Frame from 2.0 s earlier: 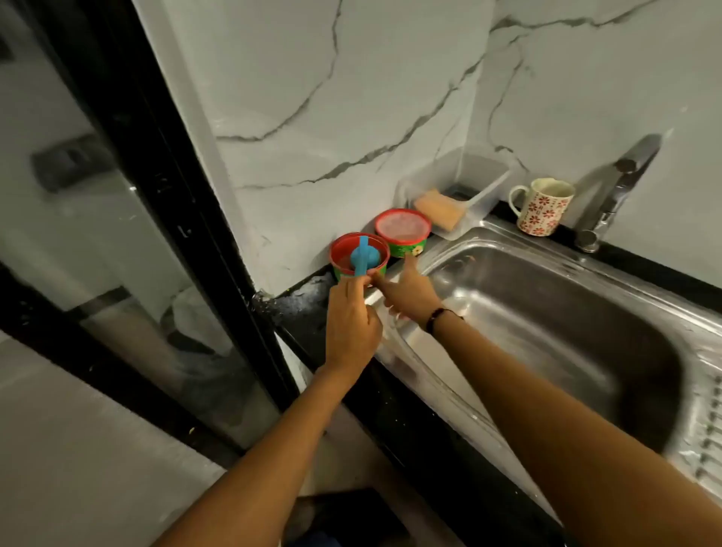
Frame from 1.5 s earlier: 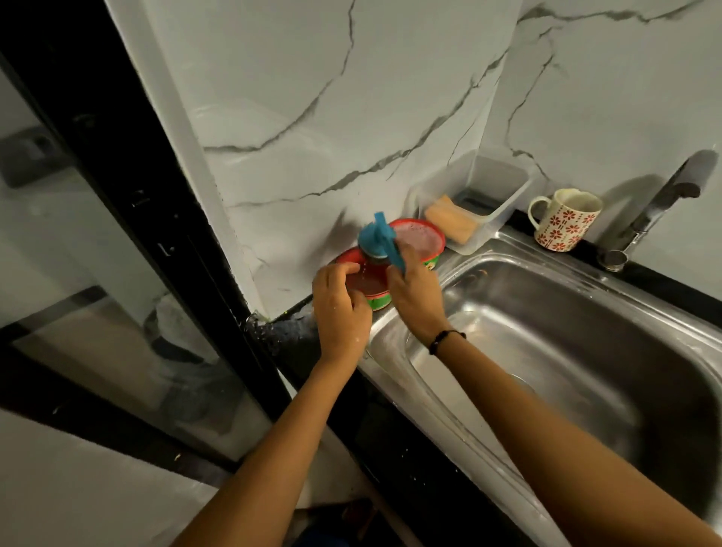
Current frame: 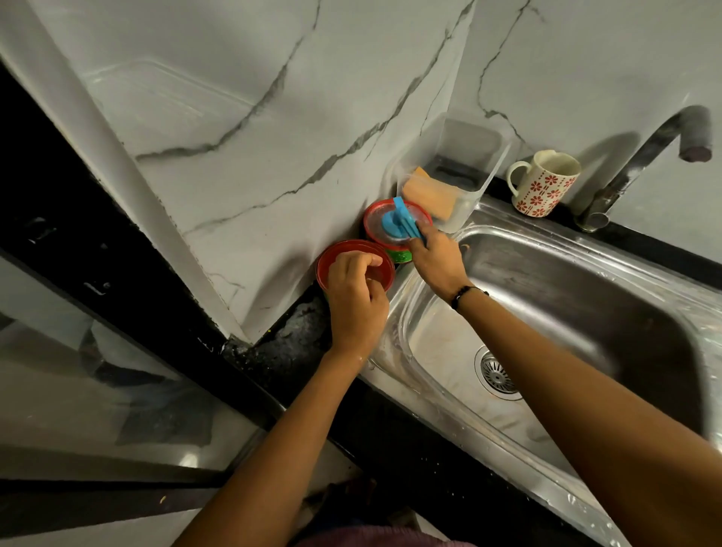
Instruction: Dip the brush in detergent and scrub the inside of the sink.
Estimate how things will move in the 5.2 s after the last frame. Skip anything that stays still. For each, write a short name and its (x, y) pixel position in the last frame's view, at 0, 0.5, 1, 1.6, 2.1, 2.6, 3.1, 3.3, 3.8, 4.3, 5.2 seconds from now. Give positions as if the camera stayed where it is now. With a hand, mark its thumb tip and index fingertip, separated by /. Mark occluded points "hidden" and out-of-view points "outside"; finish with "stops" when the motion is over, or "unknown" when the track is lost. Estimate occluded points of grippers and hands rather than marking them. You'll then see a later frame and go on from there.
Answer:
blue dish scrubbing brush: (406, 223) (480, 216) (433, 374) (434, 349) (441, 320) (467, 288) (460, 292) (484, 291) (458, 290) (465, 285) (461, 311)
left hand: (368, 283)/(379, 262) (408, 316)/(428, 318) (438, 359)/(442, 366) (436, 340)/(441, 346) (434, 344)/(439, 354) (433, 349)/(442, 355) (437, 347)/(444, 354) stops
right hand: (414, 236)/(410, 221) (492, 255)/(478, 260) (439, 377)/(448, 382) (443, 354)/(450, 352) (454, 326)/(462, 330) (473, 299)/(481, 309) (468, 296)/(478, 301) (487, 295)/(494, 307) (462, 300)/(461, 316) (460, 291)/(453, 308) (470, 319)/(479, 325)

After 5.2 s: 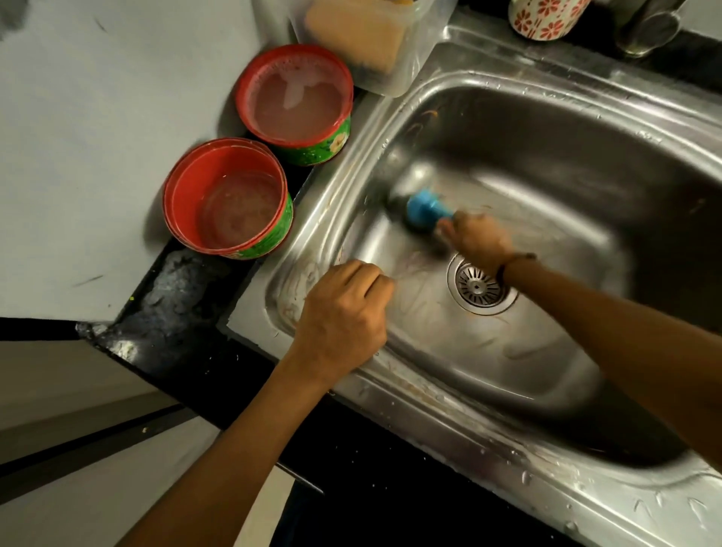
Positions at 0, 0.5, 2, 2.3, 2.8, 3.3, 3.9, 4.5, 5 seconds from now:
blue dish scrubbing brush: (431, 211) (456, 199) (292, 77) (302, 85) (302, 76) (414, 283) (440, 306) hidden hidden
left hand: (364, 286)/(379, 293) (361, 290)/(378, 293) (336, 282)/(359, 275) (336, 281)/(358, 274) (335, 282)/(357, 276) (346, 286)/(363, 282) (392, 286)/(402, 290) (387, 303)/(398, 307) (382, 300)/(391, 308)
right hand: (440, 223)/(455, 226) (464, 210)/(476, 222) (314, 72)/(298, 45) (322, 76)/(306, 48) (330, 66)/(308, 42) (431, 288)/(435, 287) (453, 310)/(462, 293) (396, 312)/(404, 304) (387, 310)/(395, 304)

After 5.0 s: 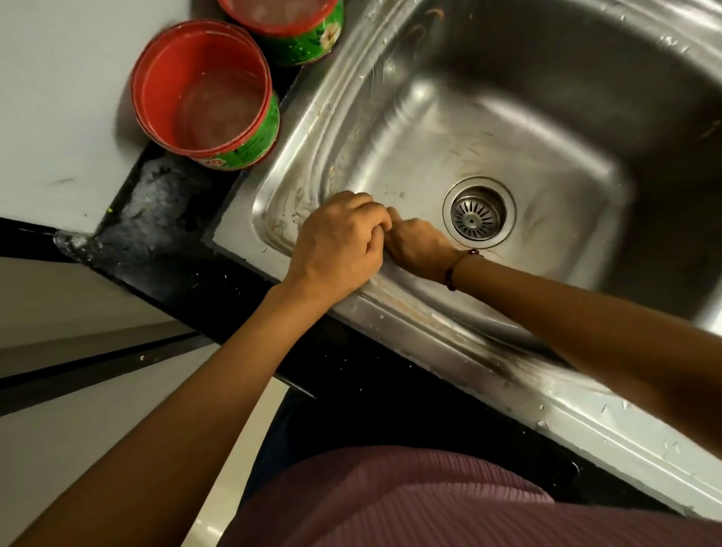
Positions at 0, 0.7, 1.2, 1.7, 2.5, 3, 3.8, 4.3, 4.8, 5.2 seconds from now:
blue dish scrubbing brush: hidden (442, 282) (467, 290) (453, 255) (434, 214) (439, 191) (413, 225) (433, 171) (454, 116) (571, 153)
left hand: (374, 214)/(383, 226) (377, 218)/(385, 232) (384, 223)/(392, 237) (388, 227)/(393, 241) (395, 219)/(402, 233) (405, 188)/(408, 204) (423, 154)/(425, 172) (432, 127)/(436, 147) (439, 115)/(445, 133) (471, 99)/(482, 84)
right hand: (380, 238)/(388, 234) (450, 300)/(452, 286) (473, 300)/(475, 285) (464, 260)/(473, 245) (436, 221)/(448, 216) (445, 192)/(461, 184) (400, 221)/(413, 210) (393, 195)/(414, 182) (450, 129)/(459, 134) (560, 154)/(570, 170)

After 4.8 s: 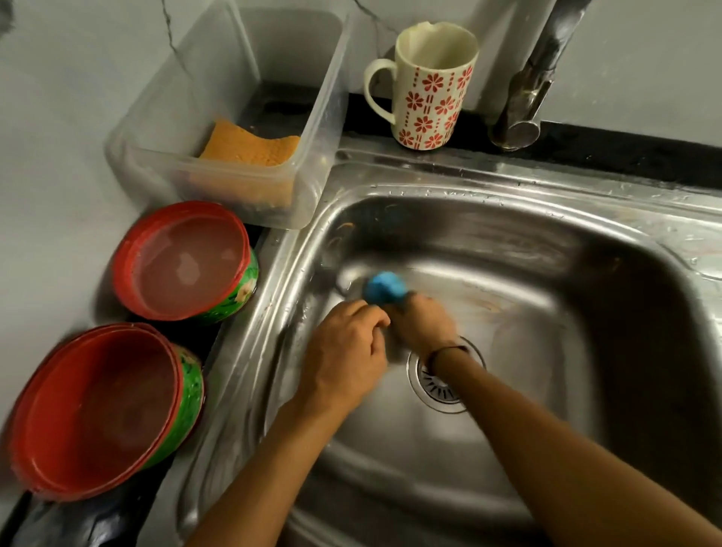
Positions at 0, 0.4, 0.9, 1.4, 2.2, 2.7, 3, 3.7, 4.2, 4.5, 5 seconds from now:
blue dish scrubbing brush: (390, 290) (508, 299) (507, 294) (468, 283) (386, 277) (380, 329) (178, 276) (160, 271) (222, 232) (482, 306) (469, 284)
left hand: (373, 326)/(385, 331) (398, 300)/(404, 276) (420, 289)/(427, 258) (415, 293)/(422, 262) (397, 318)/(402, 283) (328, 382)/(301, 302) (265, 391)/(191, 303) (270, 387)/(236, 312) (298, 379)/(289, 314) (383, 367)/(387, 322) (426, 333)/(425, 297)
right hand: (390, 304)/(400, 302) (499, 304)/(514, 311) (497, 302)/(507, 310) (462, 294)/(475, 297) (386, 287)/(396, 287) (391, 363)/(397, 335) (205, 309)/(196, 255) (175, 284)/(165, 239) (268, 284)/(246, 212) (488, 346)/(491, 299) (465, 319)/(475, 275)

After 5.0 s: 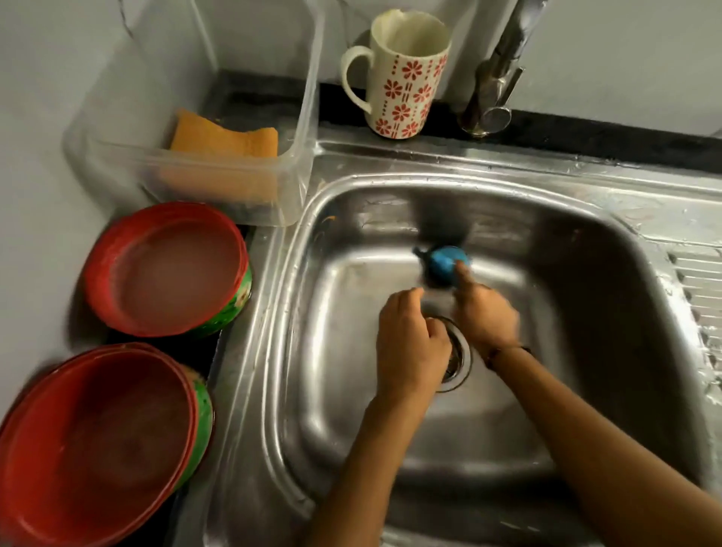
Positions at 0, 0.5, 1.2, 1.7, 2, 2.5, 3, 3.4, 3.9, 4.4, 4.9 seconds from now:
blue dish scrubbing brush: (451, 266) (394, 258) (543, 310) (534, 297) (425, 302) (530, 324) (556, 356) (555, 351) (538, 299) (535, 297) (543, 444)
left hand: (424, 316)/(417, 282) (403, 296)/(397, 260) (454, 312)/(445, 277) (430, 317)/(423, 285) (427, 319)/(417, 288) (484, 330)/(472, 299) (507, 336)/(496, 306) (505, 348)/(493, 319) (510, 349)/(500, 319) (508, 360)/(498, 333) (492, 386)/(486, 376)
right hand: (451, 300)/(455, 257) (412, 286)/(416, 256) (551, 333)/(560, 304) (540, 319)/(545, 295) (438, 322)/(438, 293) (537, 342)/(543, 314) (565, 374)/(561, 351) (562, 370)/(561, 343) (538, 314)/(540, 305) (538, 313)/(539, 301) (547, 441)/(549, 428)

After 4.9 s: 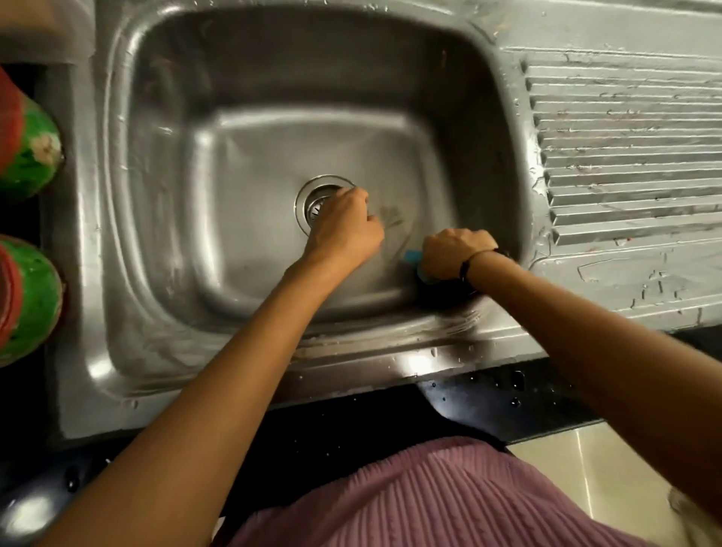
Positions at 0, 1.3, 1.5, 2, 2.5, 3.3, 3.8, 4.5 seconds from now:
blue dish scrubbing brush: (420, 263) (338, 267) (387, 244) (319, 248) (246, 253) (34, 69) outside outside
left hand: (362, 214)/(361, 211) (322, 264)/(324, 256) (314, 258)/(314, 253) (278, 272)/(268, 268) (271, 286)/(257, 271) (92, 234)/(13, 159) (124, 247)/(54, 188) (177, 263)/(180, 274)
right hand: (420, 258)/(427, 251) (348, 260)/(323, 248) (408, 237)/(379, 233) (302, 275)/(284, 269) (280, 259)/(257, 245) (109, 132)/(68, 117) outside (18, 16)/outside

